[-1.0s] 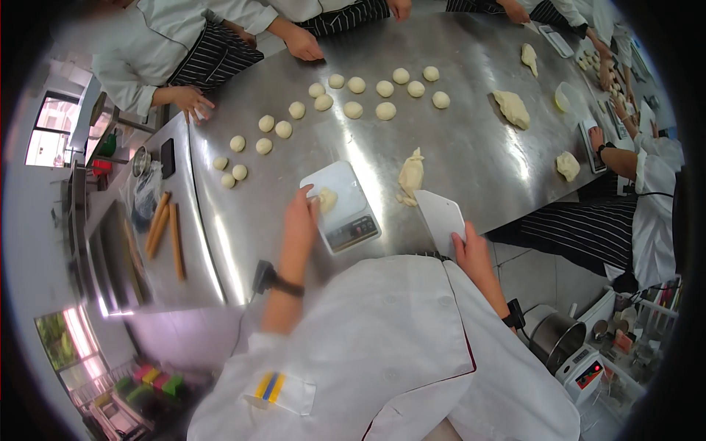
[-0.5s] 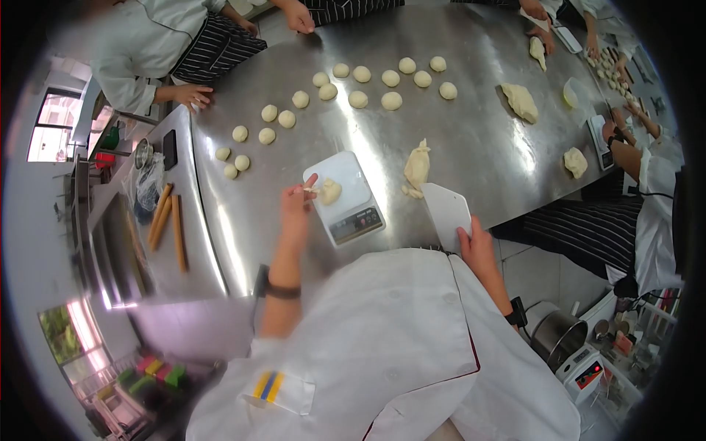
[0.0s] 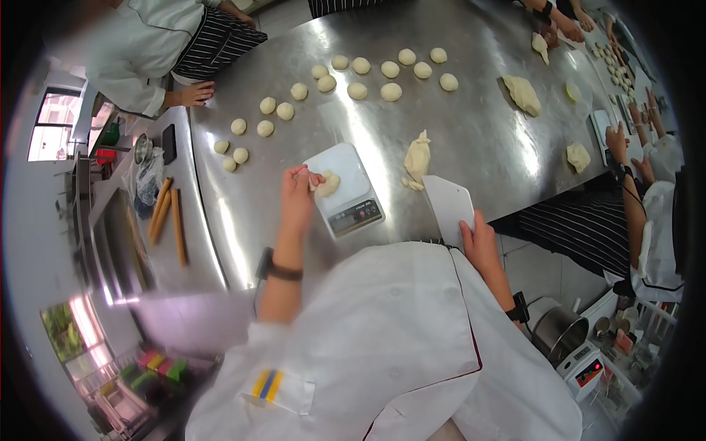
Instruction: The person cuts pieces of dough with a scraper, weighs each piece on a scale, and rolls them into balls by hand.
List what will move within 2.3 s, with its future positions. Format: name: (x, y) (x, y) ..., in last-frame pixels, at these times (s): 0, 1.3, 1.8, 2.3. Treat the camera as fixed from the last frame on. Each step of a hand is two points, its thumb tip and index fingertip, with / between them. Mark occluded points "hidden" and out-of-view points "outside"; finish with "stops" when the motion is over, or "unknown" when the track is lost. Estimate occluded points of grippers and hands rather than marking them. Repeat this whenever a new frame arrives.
white plastic dough scraper: (449, 206) (454, 204) (350, 170) (324, 146)
left hand: (303, 169)/(308, 168) (301, 165)/(307, 167) (303, 163)/(319, 161) (301, 198)/(312, 197)
right hand: (463, 223)/(467, 213) (468, 220)/(472, 209) (370, 183)/(373, 161) (340, 154)/(345, 135)

